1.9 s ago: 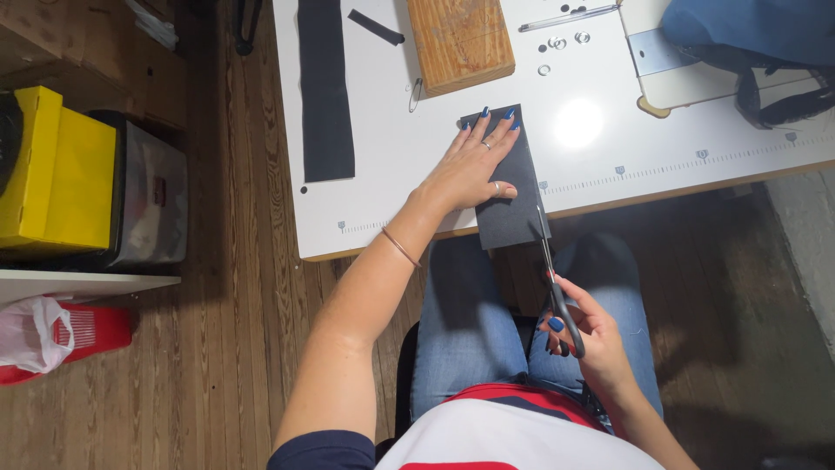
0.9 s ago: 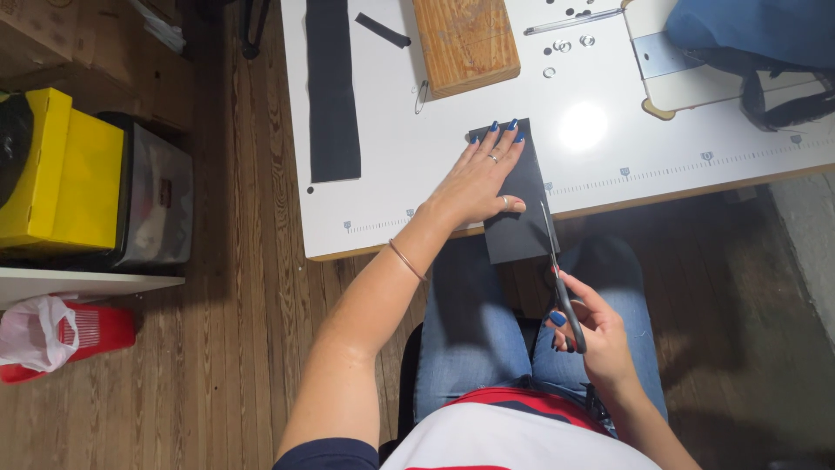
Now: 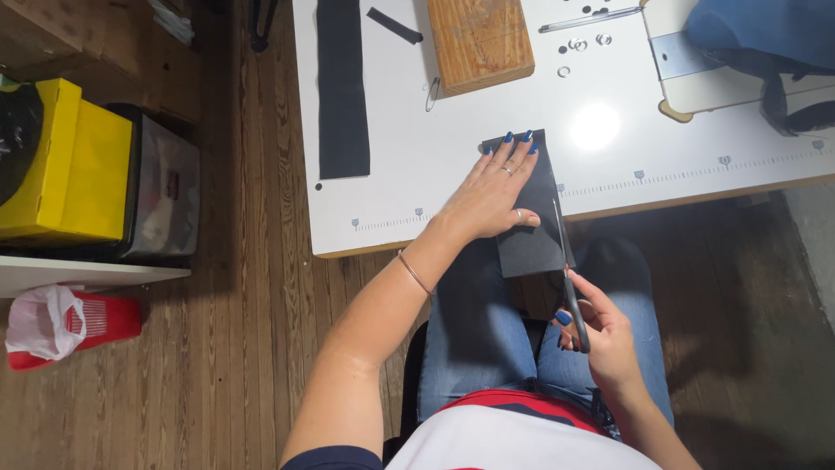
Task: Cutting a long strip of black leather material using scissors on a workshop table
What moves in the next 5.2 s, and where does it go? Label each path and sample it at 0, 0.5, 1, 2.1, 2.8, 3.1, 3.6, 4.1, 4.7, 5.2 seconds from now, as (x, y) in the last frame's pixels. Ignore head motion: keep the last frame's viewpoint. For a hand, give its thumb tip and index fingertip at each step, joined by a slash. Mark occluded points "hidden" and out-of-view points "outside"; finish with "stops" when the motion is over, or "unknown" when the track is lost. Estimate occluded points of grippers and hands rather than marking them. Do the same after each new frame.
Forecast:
wide black leather strip: (528, 202) (530, 204) (530, 210) (526, 218) (510, 217) (500, 202) (484, 184) (481, 182) (470, 186) (464, 173)
red and grey handled scissors: (568, 274) (572, 277) (566, 264) (567, 257) (645, 259) (605, 136) (599, 132) stops
left hand: (538, 220)/(533, 154) (540, 222)/(534, 155) (541, 226)/(534, 162) (502, 257)/(495, 251) (481, 230)/(470, 239) (438, 209)/(440, 215) (452, 167)/(468, 149) (409, 162)/(435, 157) (420, 203)/(436, 187) (416, 128)/(438, 128)
right hand: (558, 316)/(567, 272) (568, 325)/(573, 272) (560, 303)/(566, 260) (560, 296)/(570, 255) (667, 315)/(672, 273) (637, 173)/(638, 144) (503, 217)/(487, 188) (483, 235)/(465, 189) (487, 220)/(469, 187) (499, 260)/(479, 219)

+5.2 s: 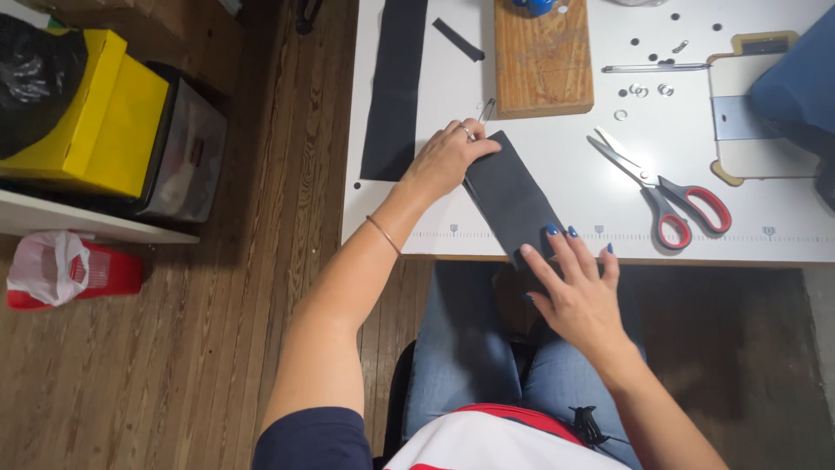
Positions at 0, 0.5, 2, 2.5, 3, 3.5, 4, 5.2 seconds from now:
red and grey handled scissors: (651, 181) (651, 181) (651, 181) (659, 186) (664, 196) (588, 326) (541, 317) (544, 319)
left hand: (472, 147)/(493, 151) (499, 207)/(528, 211) (513, 238)/(528, 196) (508, 239)/(531, 194) (509, 241)/(530, 195) (508, 241)/(517, 150) (509, 244)/(524, 163) (504, 218)/(526, 182)
right hand: (533, 293)/(524, 250) (534, 290)/(524, 245) (543, 279)/(530, 248) (709, 238)/(699, 211) (691, 245)/(696, 232) (600, 376)/(587, 331) (564, 378)/(542, 319) (562, 379)/(546, 321)

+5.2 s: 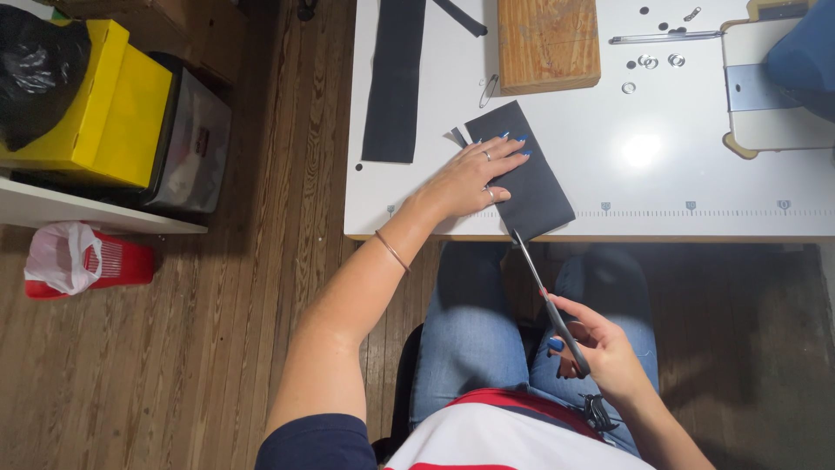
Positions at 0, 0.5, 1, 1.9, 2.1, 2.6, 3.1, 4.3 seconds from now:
red and grey handled scissors: (545, 295) (536, 277) (537, 280) (533, 269) (536, 269) (535, 269) (530, 260) (527, 241)
left hand: (504, 195)/(527, 157) (505, 196)/(527, 163) (505, 196)/(527, 163) (495, 182)/(526, 165) (495, 190)/(526, 171) (497, 193)/(526, 176) (498, 192)/(526, 150) (496, 195)/(509, 128)
right hand: (562, 353)/(547, 296) (549, 328)/(536, 278) (546, 331)/(537, 281) (545, 321)/(534, 272) (544, 313)/(537, 275) (549, 321)/(537, 272) (537, 306)/(538, 268) (533, 282)/(530, 247)

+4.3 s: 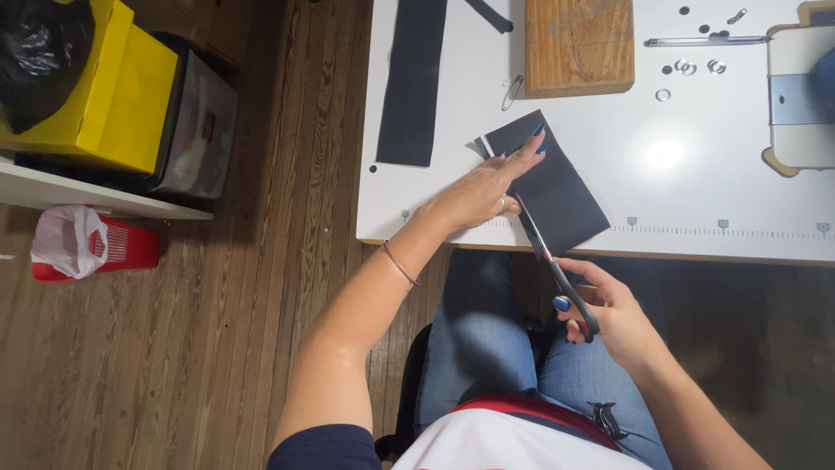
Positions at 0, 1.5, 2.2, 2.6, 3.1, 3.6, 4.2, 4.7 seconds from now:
red and grey handled scissors: (552, 261) (547, 248) (541, 236) (544, 236) (726, 186) (701, 174) stops
thin black leather offcut: (521, 215) (520, 217) (518, 213) (519, 214) (495, 219) (561, 275) outside hidden
left hand: (519, 207)/(537, 137) (518, 207)/(534, 134) (510, 201)/(535, 128) (513, 206)/(533, 127) (482, 237)/(493, 202) (552, 268)/(553, 268) (558, 260)/(558, 243) (609, 261)/(618, 247)
right hand: (555, 303)/(553, 264) (553, 293)/(550, 256) (551, 275)/(546, 242) (553, 285)/(549, 246) (767, 237)/(764, 201) (634, 281)/(625, 235) outside (620, 216)/(637, 159)

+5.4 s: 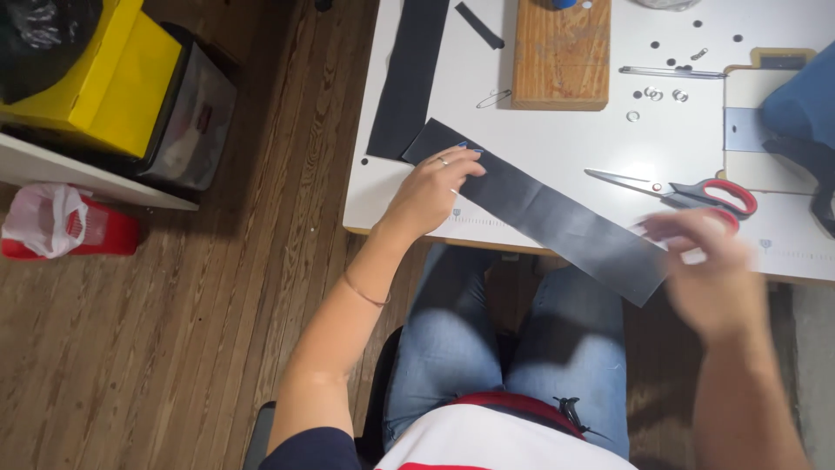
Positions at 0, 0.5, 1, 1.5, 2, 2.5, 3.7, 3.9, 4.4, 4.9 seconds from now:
wide black leather strip: (541, 211) (551, 240) (558, 151) (554, 156) (566, 162) (571, 165) (561, 181) stops
red and grey handled scissors: (665, 191) (665, 191) (665, 191) (665, 191) (672, 193) (679, 198) (588, 359) (583, 356) stops
left hand: (457, 178)/(479, 172) (456, 242)/(470, 233) (495, 248)/(503, 226) (507, 255)/(517, 255) (532, 272)/(539, 281) (557, 249)/(581, 261) (566, 268)/(571, 277) (561, 270)/(568, 279) (559, 270)/(573, 280) (562, 272)/(575, 280)
right hand: (679, 260)/(646, 225) (627, 247)/(606, 245) (624, 77)/(612, 34) (732, 189)/(706, 164) (736, 229)/(710, 212) (710, 244)/(711, 212) (596, 410)/(594, 360) (591, 405)/(589, 354) (586, 404)/(589, 356) (583, 399)/(589, 353)

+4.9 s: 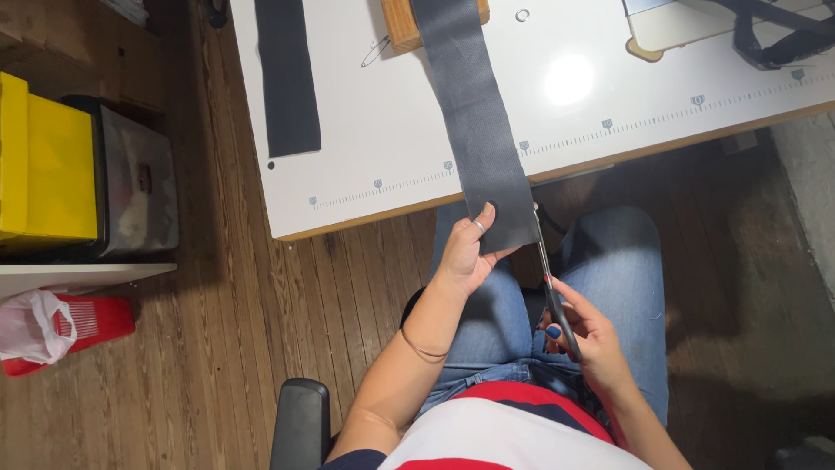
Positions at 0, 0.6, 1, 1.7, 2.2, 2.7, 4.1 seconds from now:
wide black leather strip: (475, 115) (476, 113) (482, 118) (487, 127) (496, 136) (497, 139) (508, 166)
red and grey handled scissors: (548, 283) (550, 282) (552, 277) (553, 272) (557, 259) (558, 261) (560, 251)
left hand: (493, 206)/(512, 210) (493, 206)/(514, 207) (499, 212)/(515, 218) (505, 223)/(520, 226) (513, 234)/(524, 245) (513, 235)/(524, 248) (522, 244)/(518, 253)
right hand: (549, 327)/(548, 278) (550, 327)/(549, 279) (550, 322)/(550, 271) (551, 320)/(553, 270) (549, 303)/(557, 255) stops

